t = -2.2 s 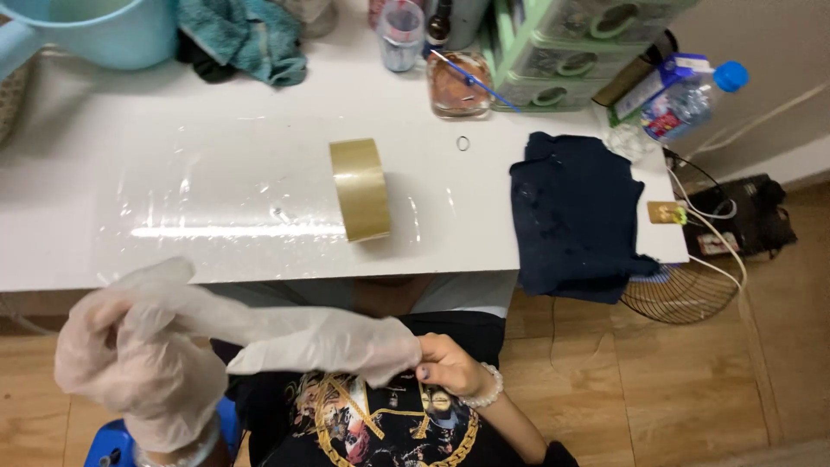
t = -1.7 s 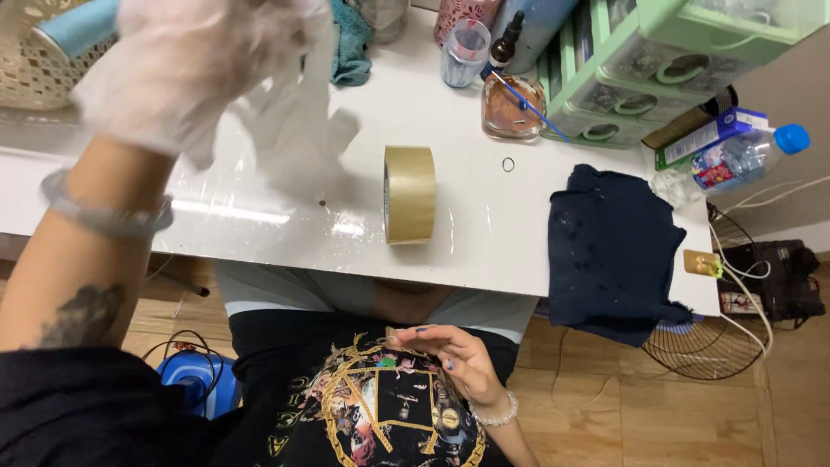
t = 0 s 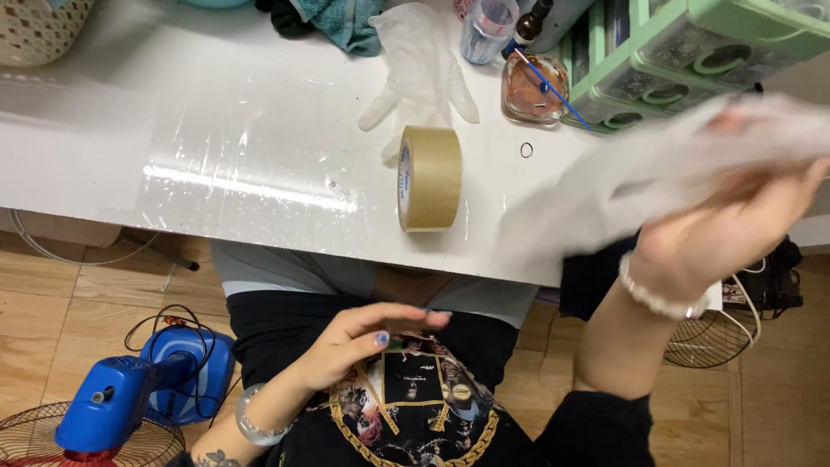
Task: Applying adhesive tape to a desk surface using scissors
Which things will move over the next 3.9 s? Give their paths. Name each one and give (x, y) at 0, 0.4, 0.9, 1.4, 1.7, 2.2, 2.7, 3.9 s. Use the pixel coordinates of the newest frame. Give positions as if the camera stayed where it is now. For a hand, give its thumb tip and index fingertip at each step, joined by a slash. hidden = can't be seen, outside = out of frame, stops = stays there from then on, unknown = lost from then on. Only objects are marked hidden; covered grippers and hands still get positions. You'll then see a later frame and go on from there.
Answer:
roll of clear packing tape: (429, 179) (429, 179) (426, 215) (415, 218) (427, 224) (424, 209) (390, 209) (400, 221)
translucent white disposable glove: (655, 175) (437, 55) (403, 87) stops
left hand: (388, 337)/(425, 313) (391, 268)/(386, 241) (404, 211)/(412, 201) (366, 194)/(397, 198) (391, 239)/(380, 233) (418, 226)/(421, 174) (380, 231)/(370, 161) (404, 214)/(383, 168)
right hand: (803, 153)/(772, 124) (500, 91)/(500, 64) (443, 272)/(457, 232) (434, 267)/(444, 234) (471, 216)/(456, 203) (463, 206)/(446, 181) (415, 252)/(421, 218) (427, 235)/(418, 231)

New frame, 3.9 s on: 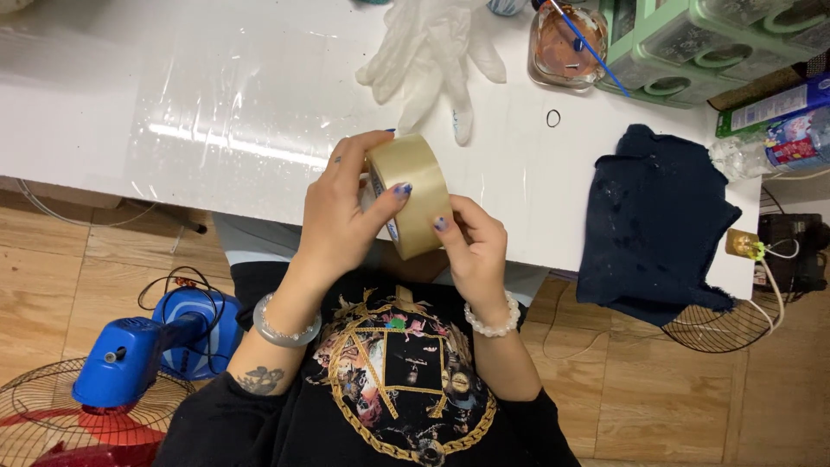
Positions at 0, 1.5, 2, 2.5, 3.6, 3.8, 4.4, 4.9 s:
roll of clear packing tape: (409, 196) (416, 228) (408, 220) (412, 222) (414, 223) stops
left hand: (412, 191)/(390, 136) (409, 270)/(404, 232) (425, 278)/(414, 248) (437, 276)/(421, 247) (442, 278)/(425, 253) stops
right hand: (438, 213)/(428, 208) (409, 200)/(419, 175) (424, 268)/(442, 214) (427, 263)/(447, 220) (432, 267)/(451, 224) (438, 267)/(452, 223) stops

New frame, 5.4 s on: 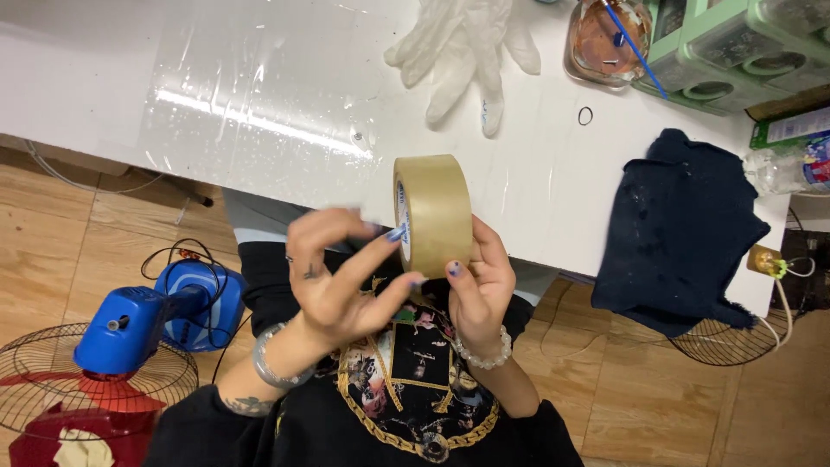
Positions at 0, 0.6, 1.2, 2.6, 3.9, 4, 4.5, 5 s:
roll of clear packing tape: (433, 215) (439, 221) (430, 227) (437, 235) (429, 221) (427, 220) (432, 231) (430, 233)
left hand: (419, 270)/(397, 242) (425, 241)/(429, 244) (382, 211)/(390, 207) (423, 255)/(424, 258) (431, 281)/(397, 185) (430, 272)/(399, 178) (403, 244)/(415, 204) (410, 282)/(410, 221)
right hand: (457, 263)/(467, 215) (437, 266)/(458, 216) (434, 267)/(455, 221) (432, 274)/(450, 226) (443, 275)/(462, 227) (445, 273)/(462, 226) (444, 276)/(481, 207) (438, 284)/(466, 213)

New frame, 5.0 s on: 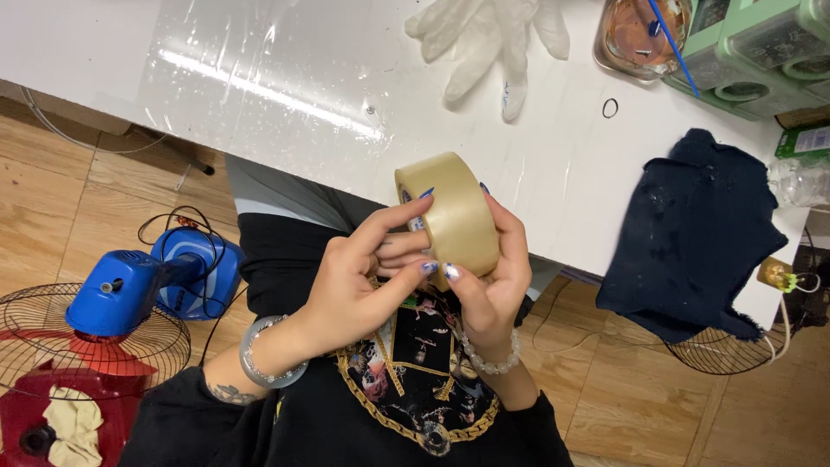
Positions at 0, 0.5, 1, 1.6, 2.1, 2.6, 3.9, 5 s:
left hand: (424, 266)/(429, 203) (428, 273)/(427, 198) (430, 269)/(424, 195) (429, 273)/(421, 198) (425, 268)/(414, 194) (423, 267)/(413, 193) (423, 259)/(423, 251) (418, 253)/(419, 235)
right hand: (452, 271)/(486, 200) (455, 276)/(486, 194) (461, 272)/(486, 192) (453, 274)/(481, 194) (449, 267)/(476, 188) (441, 262)/(478, 190) (465, 244)/(490, 187) (460, 241)/(487, 185)

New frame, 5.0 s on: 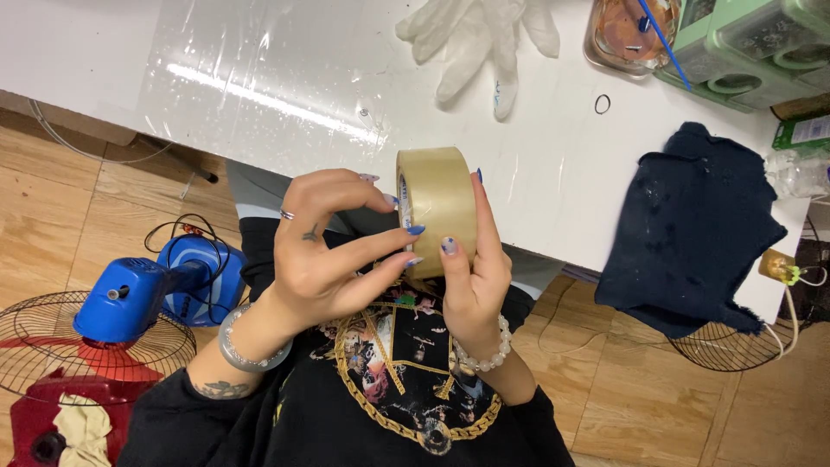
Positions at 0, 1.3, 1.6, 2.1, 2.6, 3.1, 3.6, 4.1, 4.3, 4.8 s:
left hand: (408, 249)/(410, 232) (386, 211)/(407, 175) (413, 246)/(418, 222) (433, 241)/(411, 227) (421, 226)/(420, 217) (417, 243)/(418, 227) (415, 243)/(413, 229) (429, 255)/(417, 235) (420, 240)/(419, 235) (420, 215)/(413, 212)

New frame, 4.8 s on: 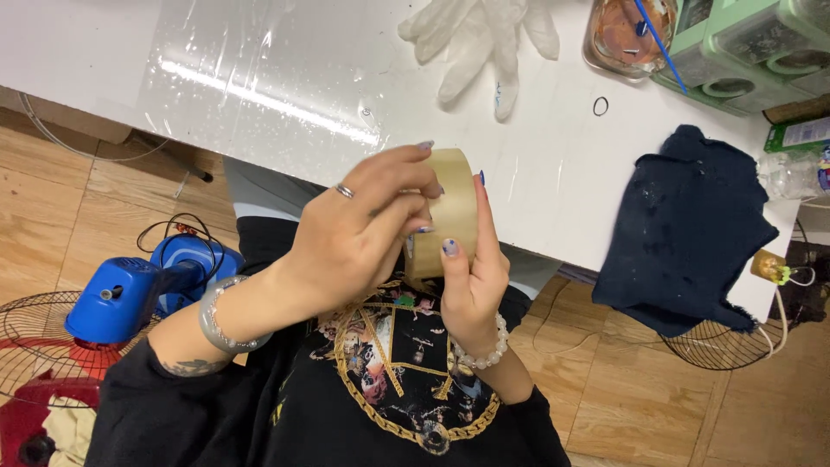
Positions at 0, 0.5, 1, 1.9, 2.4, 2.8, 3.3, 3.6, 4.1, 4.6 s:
roll of clear packing tape: (442, 211) (433, 215) (428, 222) (425, 236) (431, 249) (446, 258) (467, 245) (473, 253) (456, 246) (444, 261)
left hand: (425, 214)/(418, 211) (406, 210)/(423, 207) (410, 248)/(429, 241) (410, 173)/(410, 188) (410, 190)/(413, 200) (416, 183)/(423, 200) (404, 155)/(415, 181) (416, 171)/(422, 194) (392, 179)/(403, 210) (384, 117)/(398, 149)
right hand: (454, 240)/(480, 185) (447, 251)/(473, 196) (441, 263)/(466, 205) (446, 283)/(458, 223) (462, 298)/(465, 244) (499, 302)/(498, 253) (533, 277)/(512, 222) (427, 293)/(509, 198) (420, 282)/(468, 235) (445, 309)/(489, 249)

